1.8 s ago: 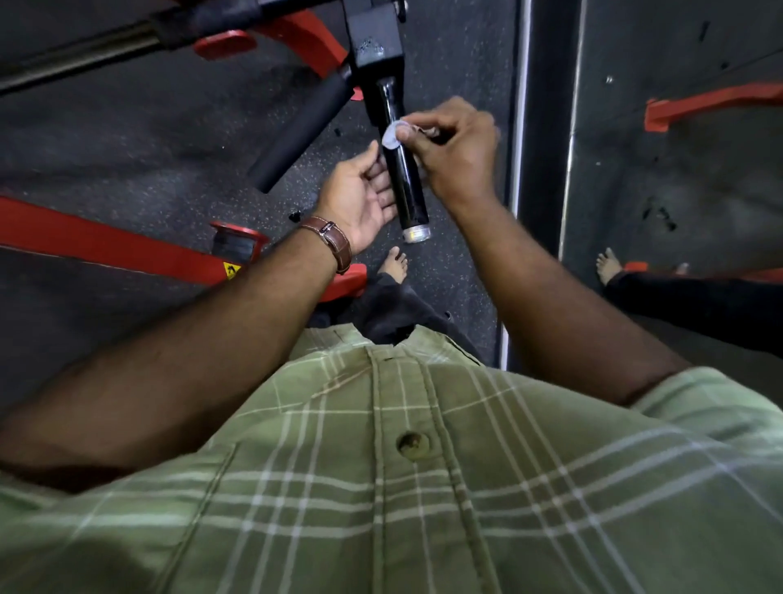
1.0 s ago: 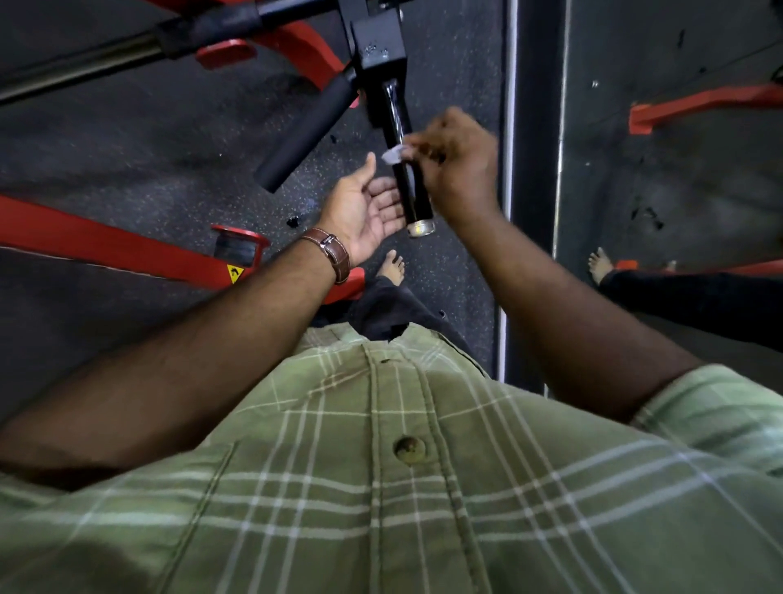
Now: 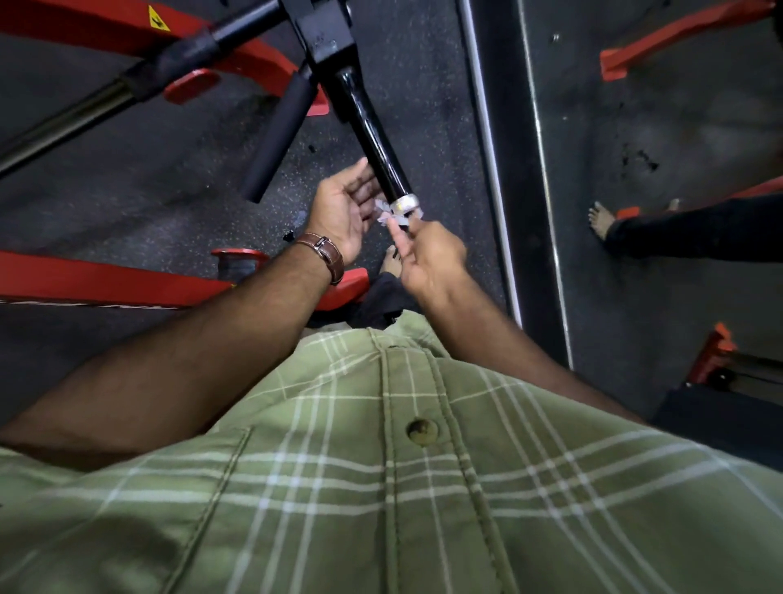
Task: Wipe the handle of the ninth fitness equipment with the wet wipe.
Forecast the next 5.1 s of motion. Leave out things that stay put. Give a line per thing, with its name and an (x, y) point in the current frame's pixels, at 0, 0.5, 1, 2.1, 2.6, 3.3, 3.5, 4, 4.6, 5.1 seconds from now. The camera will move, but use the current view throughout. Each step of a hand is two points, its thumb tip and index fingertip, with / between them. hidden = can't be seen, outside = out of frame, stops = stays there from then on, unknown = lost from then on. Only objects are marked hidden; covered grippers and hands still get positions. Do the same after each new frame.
white wet wipe: (393, 216) (415, 185) (376, 162) (361, 129) (392, 140) (299, 108) (277, 114) (273, 85) (300, 118) (317, 113)
left hand: (371, 167)/(388, 172) (366, 168)/(387, 172) (362, 171)/(384, 179) (339, 142)/(374, 148) (325, 139)/(348, 141) (259, 166)/(297, 131) (268, 164)/(292, 129) (277, 156)/(290, 133) (280, 151)/(288, 135) (280, 154)/(288, 141)
right hand: (407, 220)/(404, 217) (426, 200)/(417, 201) (391, 163)/(380, 148) (384, 133)/(377, 136) (394, 142)/(396, 143) (292, 82)/(284, 94) (291, 98)/(276, 98) (301, 91)/(294, 99) (315, 111)/(299, 128) (314, 108)/(310, 112)

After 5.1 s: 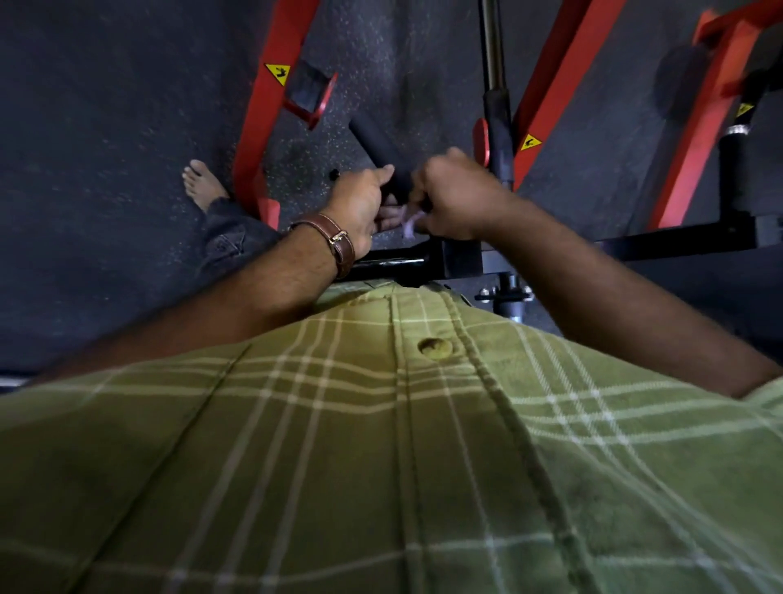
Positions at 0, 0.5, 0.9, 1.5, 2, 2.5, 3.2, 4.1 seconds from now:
white wet wipe: (411, 224) (420, 202) (427, 211) (419, 161) (390, 174) (384, 202) (398, 144) (370, 170)
left hand: (390, 171)/(398, 185) (379, 131)/(380, 146) (377, 136)/(379, 148) (370, 134)/(380, 149) (366, 137)/(380, 147) (359, 135)/(372, 142) (362, 136)/(380, 141) (355, 135)/(367, 137)
right hand: (415, 222)/(414, 218) (412, 206)/(418, 197) (422, 210)/(428, 200) (410, 183)/(409, 177) (393, 184)/(394, 176) (393, 200)/(396, 193) (403, 161)/(400, 150) (381, 163)/(373, 164)

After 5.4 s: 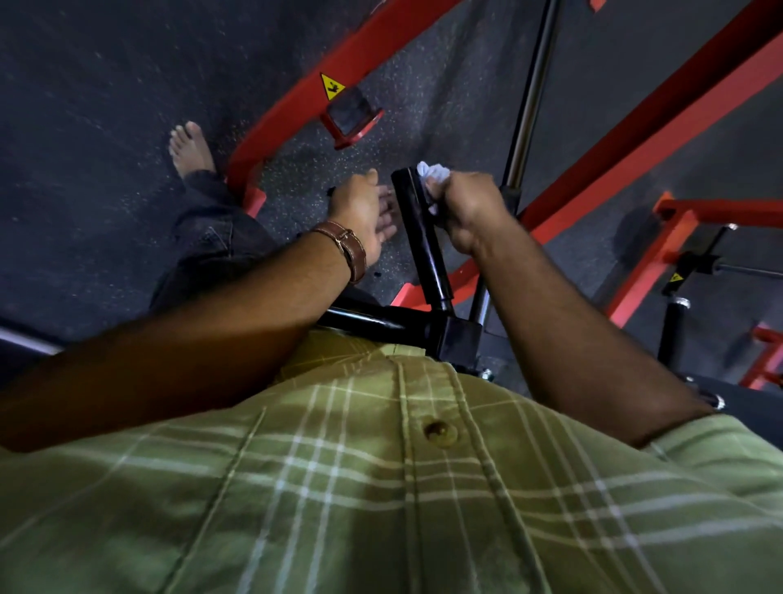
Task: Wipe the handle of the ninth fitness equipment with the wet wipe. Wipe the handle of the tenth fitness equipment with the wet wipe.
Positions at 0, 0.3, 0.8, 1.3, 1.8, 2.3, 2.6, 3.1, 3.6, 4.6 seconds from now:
white wet wipe: (433, 175) (396, 180) (407, 188) (394, 173) (424, 165) (451, 137) (428, 50) hidden hidden hidden
left hand: (376, 176)/(401, 190) (372, 178)/(396, 187) (383, 184)/(405, 193) (387, 184)/(404, 189) (381, 189)/(402, 190) (400, 152)/(393, 142) (417, 83)/(409, 52) unknown
right hand: (426, 193)/(422, 181) (410, 209)/(390, 200) (425, 202)/(414, 200) (405, 176)/(400, 173) (401, 182)/(398, 185) (441, 150)/(442, 149) (405, 71)/(403, 60) unknown

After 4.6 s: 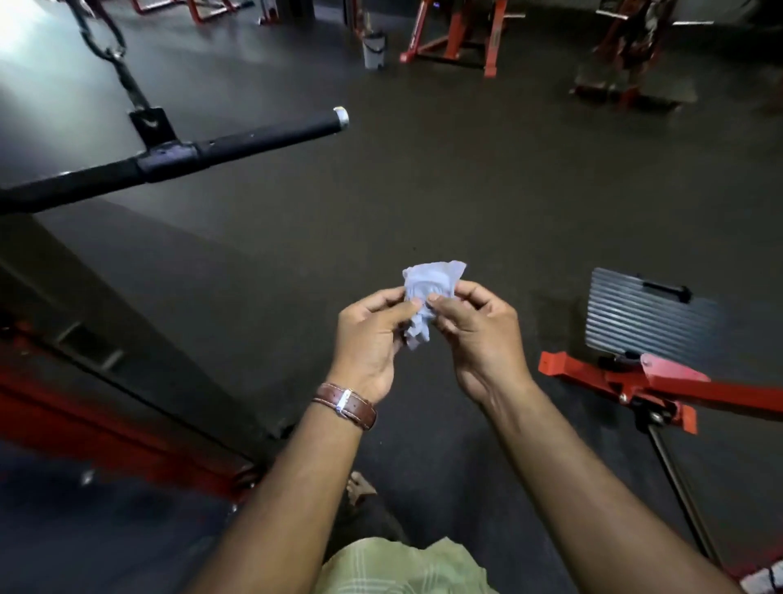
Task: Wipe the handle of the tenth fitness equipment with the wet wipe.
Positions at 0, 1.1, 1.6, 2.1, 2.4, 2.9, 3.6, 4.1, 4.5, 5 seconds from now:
white wet wipe: (429, 291) (330, 94) (315, 123) (302, 119) (296, 120) (308, 113) (310, 115) (325, 146) (314, 110) (315, 98)
black cable bar with silver end caps: (169, 160) (164, 164) (160, 172) (160, 168) (159, 161) (160, 166) (171, 166) (169, 163) (175, 159) (171, 189)
left hand: (418, 300)/(421, 294) (296, 153)/(315, 143) (260, 132)/(276, 123) (258, 132)/(274, 120) (261, 128)/(276, 121) (263, 130)/(259, 124) (271, 130)/(271, 124) (269, 120)/(262, 116) (274, 121)/(274, 112) (265, 117)/(261, 135)
right hand: (422, 300)/(428, 286) (333, 85)/(331, 85) (321, 122)/(319, 116) (311, 123)/(304, 116) (315, 132)/(306, 129) (314, 114)/(313, 105) (316, 117)/(313, 107) (331, 143)/(317, 138) (323, 111)/(320, 101) (332, 92)/(323, 94)

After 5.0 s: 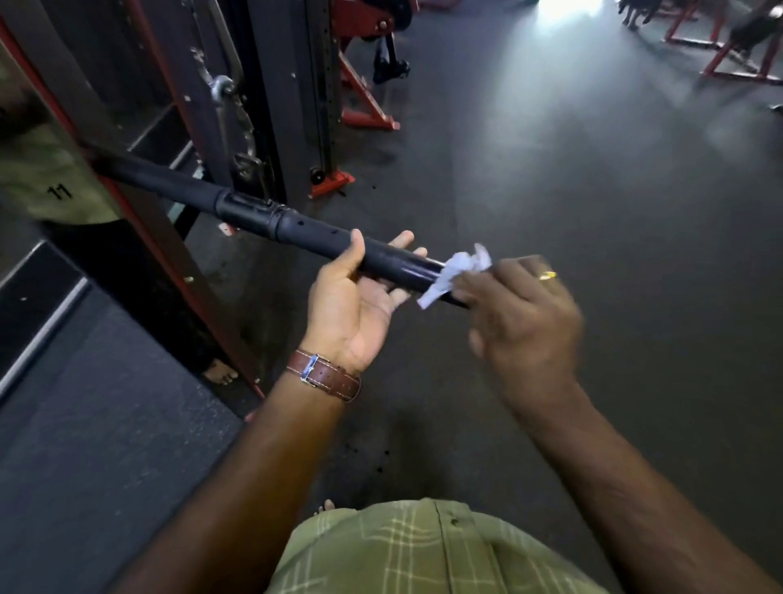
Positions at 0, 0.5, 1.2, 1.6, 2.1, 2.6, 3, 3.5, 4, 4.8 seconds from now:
white wet wipe: (453, 273) (445, 236) (462, 219) (451, 203) (402, 200) (365, 192) (362, 191) (357, 230) (319, 223) (320, 223)
black cable bar with silver end caps: (252, 214) (274, 209) (279, 206) (277, 202) (276, 203) (283, 199) (272, 197) (271, 200) (266, 203) (274, 202)
left hand: (377, 236)/(390, 241) (395, 217)/(415, 224) (355, 189)/(381, 200) (356, 192)/(375, 198) (360, 200)/(381, 206) (339, 190)/(377, 196) (316, 187)/(359, 198) (271, 202)/(335, 202) (266, 210)/(335, 202) (289, 201)/(331, 223)
right hand: (488, 287)/(468, 279) (447, 251)/(449, 237) (460, 223)/(474, 203) (434, 206)/(437, 200) (378, 216)/(385, 225) (368, 216)/(372, 210) (373, 205)/(379, 205) (373, 236)/(373, 241) (323, 223)/(315, 219) (326, 243)/(318, 233)

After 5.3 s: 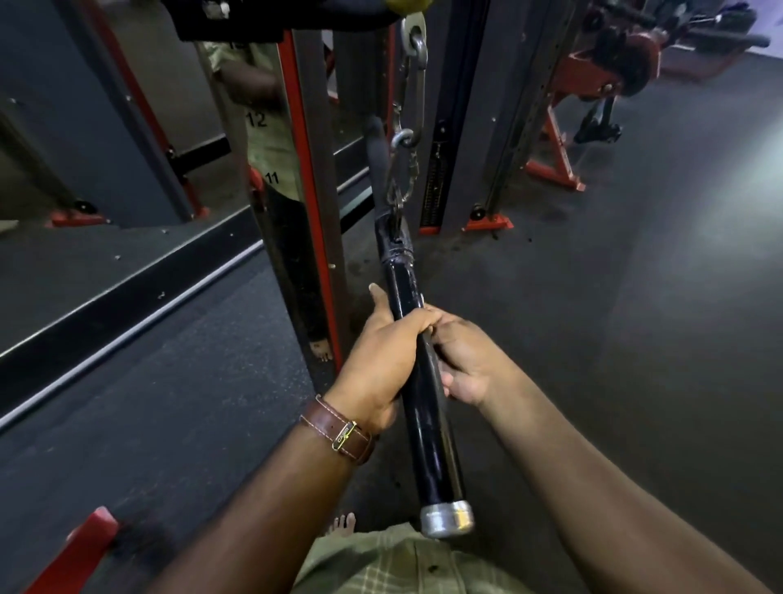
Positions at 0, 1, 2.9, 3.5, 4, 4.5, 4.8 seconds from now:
white wet wipe: (423, 301) (387, 282) (434, 176) (403, 172) (406, 166) (409, 166) (414, 159)
black cable bar with silver end caps: (394, 241) (397, 261) (411, 204) (396, 204) (409, 203) (403, 215) (385, 232)
left hand: (436, 308)/(407, 277) (428, 334)/(423, 304) (420, 219)/(395, 214) (429, 177)/(399, 195) (436, 171)/(403, 182) (435, 184)/(431, 185) (443, 187)/(449, 157)
right hand: (413, 329)/(389, 312) (403, 275)/(389, 275) (435, 170)/(427, 166) (418, 161)/(411, 154) (418, 156)/(404, 152) (425, 158)/(410, 160) (422, 146)/(407, 151)

